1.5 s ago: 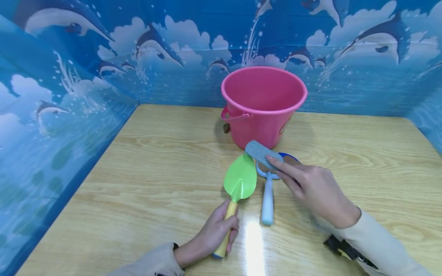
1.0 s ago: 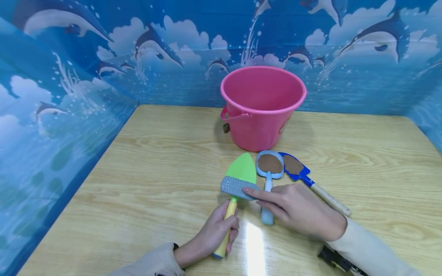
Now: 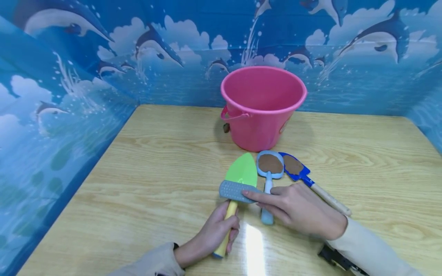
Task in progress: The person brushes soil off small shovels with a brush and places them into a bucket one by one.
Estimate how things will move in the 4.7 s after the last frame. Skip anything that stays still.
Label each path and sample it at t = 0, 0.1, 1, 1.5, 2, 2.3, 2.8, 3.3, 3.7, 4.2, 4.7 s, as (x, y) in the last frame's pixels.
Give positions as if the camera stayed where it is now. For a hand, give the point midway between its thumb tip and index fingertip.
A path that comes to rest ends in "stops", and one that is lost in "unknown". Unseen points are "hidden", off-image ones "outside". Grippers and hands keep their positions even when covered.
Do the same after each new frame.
gray-blue scrub brush: (251, 195) (254, 190) (254, 192) (263, 172) (273, 161) (256, 187) (278, 159) (268, 168) (260, 178) (250, 194) (264, 169)
left hand: (239, 222) (239, 222) (240, 221) (239, 220) (238, 206) (238, 205) (237, 205) (241, 206) (246, 215) (241, 217) (242, 223)
right hand: (253, 199) (255, 195) (256, 197) (265, 176) (273, 169) (260, 190) (279, 165) (273, 174) (262, 184) (253, 198) (264, 178)

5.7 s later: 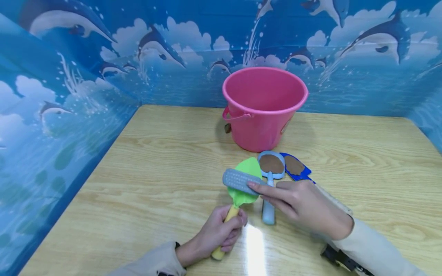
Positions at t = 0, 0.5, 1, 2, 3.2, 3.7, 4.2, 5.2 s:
gray-blue scrub brush: (255, 186) (254, 189) (266, 170) (262, 177) (261, 180) (257, 183) (263, 173) (261, 175)
right hand: (257, 193) (257, 196) (265, 178) (261, 183) (263, 187) (260, 188) (264, 181) (263, 181)

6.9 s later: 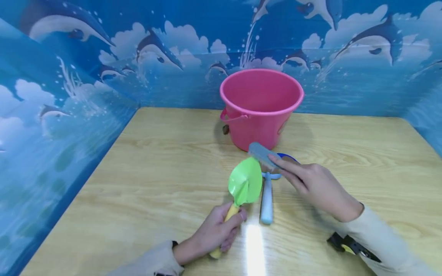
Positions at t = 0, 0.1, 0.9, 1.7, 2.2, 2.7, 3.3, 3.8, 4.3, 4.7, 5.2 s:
green shovel with yellow handle: (238, 202) (232, 175) (249, 98) hidden hidden hidden hidden hidden hidden hidden hidden
gray-blue scrub brush: (276, 163) (291, 161) (327, 189) (326, 192) (325, 193) (324, 193) (313, 194) (303, 200) (313, 195) (301, 215) (294, 204)
light blue plastic shovel: (268, 185) (268, 185) (268, 185) (268, 185) (268, 185) (268, 184) (258, 194) (264, 204) (265, 206) (266, 208) (273, 215)
left hand: (245, 215) (240, 189) (241, 112) (250, 101) (262, 108) (270, 203) (261, 217) (266, 230) (265, 232) (265, 233) (267, 241)
right hand: (277, 169) (291, 167) (332, 193) (330, 196) (329, 197) (329, 198) (318, 202) (307, 208) (318, 207) (303, 221) (300, 214)

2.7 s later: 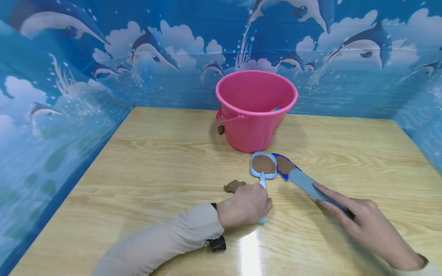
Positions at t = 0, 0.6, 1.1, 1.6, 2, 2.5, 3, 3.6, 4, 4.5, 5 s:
gray-blue scrub brush: (316, 192) (306, 192) (296, 198) (306, 194) (294, 213) (288, 202) (310, 186) (297, 196) (298, 193) (293, 206) (295, 196)
light blue plastic shovel: (262, 183) (252, 193) (258, 203) (258, 205) (259, 207) (266, 214) stops
left hand: (264, 202) (256, 216) (260, 229) (259, 231) (259, 232) (261, 239) stops
right hand: (321, 196) (311, 200) (300, 206) (311, 206) (296, 220) (293, 212) (310, 200) (301, 206) (303, 205) (297, 211) (297, 209)

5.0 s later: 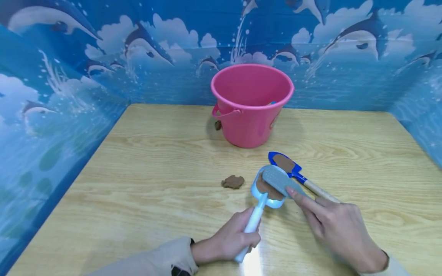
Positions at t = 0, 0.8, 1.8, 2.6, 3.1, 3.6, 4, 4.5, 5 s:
gray-blue scrub brush: (291, 189) (295, 185) (285, 197) (298, 180) (288, 194) (305, 179) (292, 190) (289, 194) (302, 182)
right hand: (293, 201) (298, 195) (289, 208) (301, 193) (293, 204) (306, 193) (299, 200) (295, 205) (306, 193)

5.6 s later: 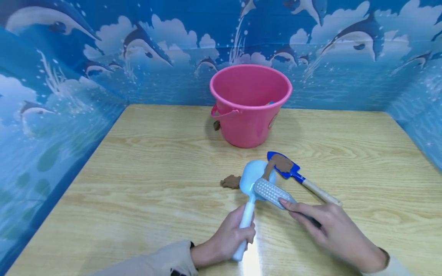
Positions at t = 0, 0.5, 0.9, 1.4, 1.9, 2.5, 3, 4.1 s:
gray-blue scrub brush: (285, 201) (292, 188) (293, 184) (302, 179) (288, 191) (284, 198) (300, 191) (298, 186)
light blue plastic shovel: (251, 203) (254, 204) (253, 203) (249, 200) (250, 202) (253, 205) (254, 206) (244, 198)
left hand: (253, 232) (254, 235) (253, 234) (252, 229) (253, 232) (255, 234) (255, 238) (246, 226)
right hand: (287, 210) (293, 200) (294, 193) (303, 190) (293, 201) (292, 205) (306, 200) (303, 197)

